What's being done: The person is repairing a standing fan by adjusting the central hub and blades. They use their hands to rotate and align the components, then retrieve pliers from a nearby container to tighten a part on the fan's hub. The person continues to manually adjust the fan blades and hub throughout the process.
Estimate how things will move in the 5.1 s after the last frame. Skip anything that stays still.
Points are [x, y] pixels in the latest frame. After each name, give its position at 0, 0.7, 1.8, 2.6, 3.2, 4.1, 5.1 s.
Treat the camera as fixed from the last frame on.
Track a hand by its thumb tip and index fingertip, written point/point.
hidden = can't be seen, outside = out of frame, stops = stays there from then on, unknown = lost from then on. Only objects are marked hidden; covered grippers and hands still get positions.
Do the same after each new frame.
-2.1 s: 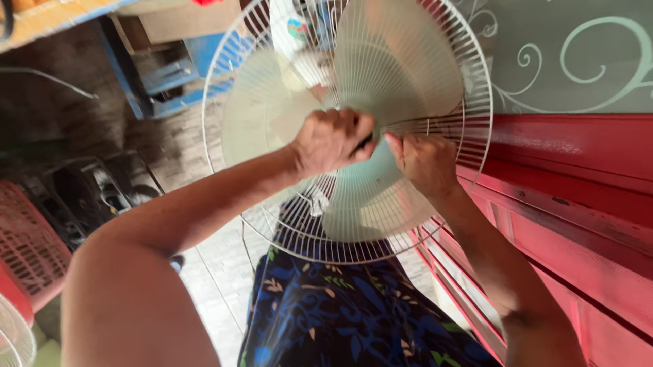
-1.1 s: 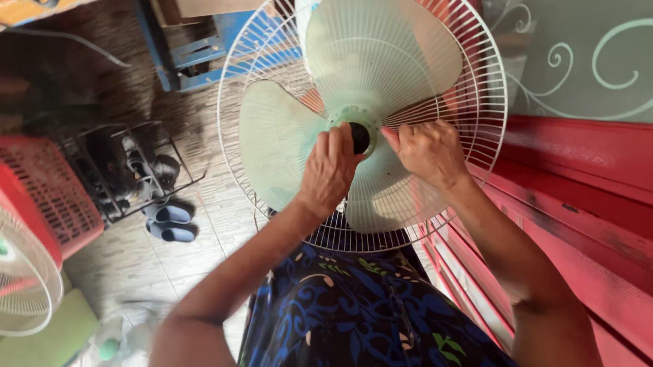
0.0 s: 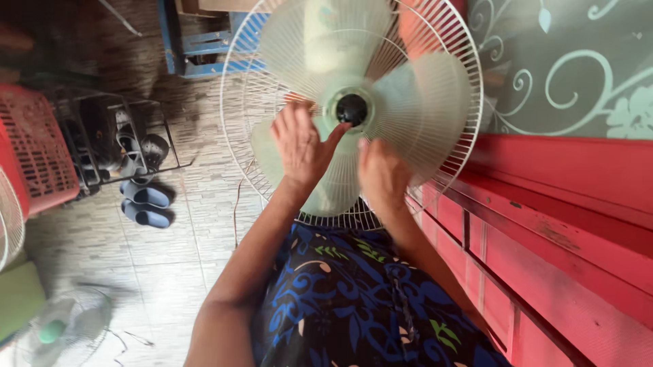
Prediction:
black fan hub cap: [351, 109] [346, 113] [354, 111] [356, 102] [357, 96] [354, 108] [355, 118]
left hand: [347, 130]/[310, 99] [342, 175]/[329, 140] [322, 156]/[310, 125] [372, 129]/[360, 77] [363, 115]/[356, 71] [361, 124]/[343, 98] [345, 131]/[352, 107]
right hand: [363, 137]/[377, 151] [332, 113]/[354, 103] [394, 142]/[407, 144] [374, 168]/[377, 145] [405, 169]/[408, 165] [374, 163]/[380, 166] [371, 174]/[376, 173]

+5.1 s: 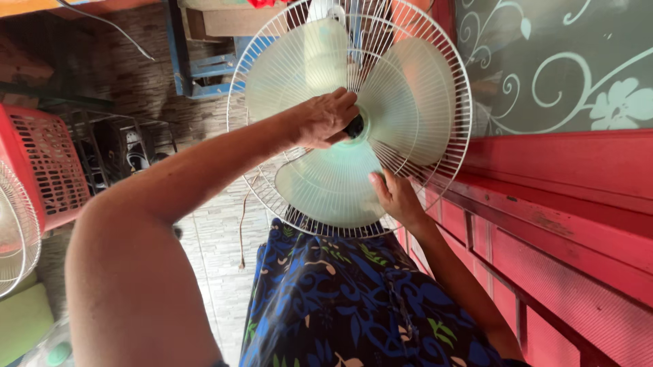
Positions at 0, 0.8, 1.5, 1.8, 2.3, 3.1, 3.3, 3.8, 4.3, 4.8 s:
left hand: [343, 138]/[348, 116] [342, 138]/[354, 110] [351, 144]/[339, 114] [361, 141]/[346, 115] [350, 141]/[359, 105] [350, 142]/[354, 106] [350, 143]/[353, 106] [353, 139]/[348, 102] [350, 140]/[349, 103] [318, 149]/[307, 122]
right hand: [370, 179]/[375, 178] [373, 174]/[382, 181] [376, 177]/[383, 177] [375, 178]/[381, 178] [374, 174]/[378, 178] [370, 149]/[363, 154] [370, 148]/[361, 151] [366, 147]/[360, 151] [360, 148]/[353, 151] [396, 151]/[387, 156]

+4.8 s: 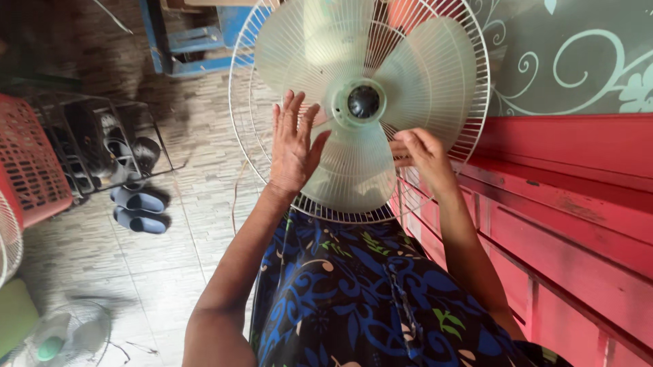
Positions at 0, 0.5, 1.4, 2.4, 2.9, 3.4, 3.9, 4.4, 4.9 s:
left hand: [329, 134]/[318, 106] [397, 177]/[342, 125] [403, 202]/[362, 140] [363, 111]/[369, 85] [369, 117]/[368, 87] [358, 109]/[367, 88] [360, 110]/[361, 80] [359, 145]/[318, 103] [355, 141]/[326, 124]
right hand: [409, 135]/[398, 140] [359, 104]/[387, 94] [378, 95]/[389, 89] [381, 146]/[397, 140] [381, 145]/[392, 145] [380, 146]/[391, 146] [382, 141]/[394, 139] [351, 92]/[381, 80] [347, 92]/[397, 71]

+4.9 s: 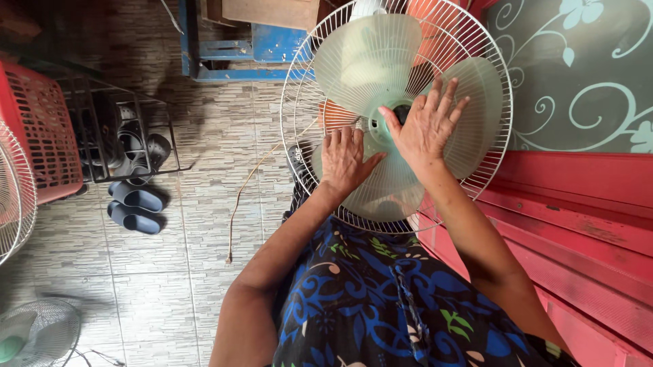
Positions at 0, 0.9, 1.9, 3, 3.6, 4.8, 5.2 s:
left hand: [384, 155]/[357, 137] [389, 133]/[388, 117] [398, 135]/[410, 109] [397, 138]/[406, 108] [395, 142]/[411, 106] [403, 134]/[406, 100] [397, 136]/[394, 105]
right hand: [382, 110]/[428, 97] [420, 128]/[441, 138] [413, 159]/[421, 171] [414, 158]/[422, 171] [412, 159]/[420, 173] [412, 158]/[416, 170] [410, 161]/[414, 173]

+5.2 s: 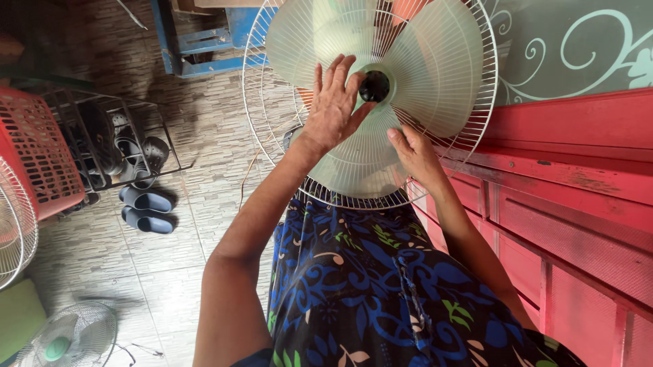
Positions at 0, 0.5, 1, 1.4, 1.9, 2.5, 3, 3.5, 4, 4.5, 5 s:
left hand: [372, 106]/[363, 73] [368, 104]/[361, 80] [358, 105]/[354, 82] [340, 121]/[329, 103] [331, 126]/[308, 112] [330, 121]/[309, 114] [374, 155]/[335, 110] [401, 164]/[368, 112] [392, 166]/[365, 112] stops
right hand: [390, 132]/[398, 144] [390, 133]/[399, 145] [401, 131]/[405, 144] [415, 106]/[420, 115] [355, 84]/[392, 68] [366, 77]/[394, 65] [376, 75]/[394, 66] [374, 80]/[389, 66] [369, 80]/[390, 64] [372, 82]/[389, 72] [370, 82]/[379, 78]

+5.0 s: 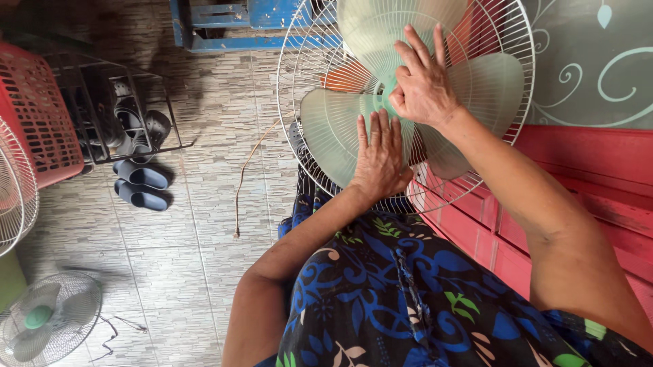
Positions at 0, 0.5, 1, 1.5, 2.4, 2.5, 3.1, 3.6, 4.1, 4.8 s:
left hand: [411, 171]/[392, 118] [403, 171]/[389, 113] [388, 162]/[383, 107] [395, 105]/[404, 70] [397, 114]/[419, 79] [403, 113]/[419, 78] [406, 115]/[411, 75] [403, 108]/[410, 70] [409, 111]/[395, 81] [410, 102]/[400, 77]
right hand: [400, 86]/[410, 83] [397, 89]/[428, 78] [399, 100]/[433, 87] [428, 91]/[454, 65] [436, 92]/[457, 96] [436, 91]/[457, 96] [430, 92]/[437, 92] [427, 97]/[434, 101] [419, 108]/[430, 116] [415, 112]/[419, 118]

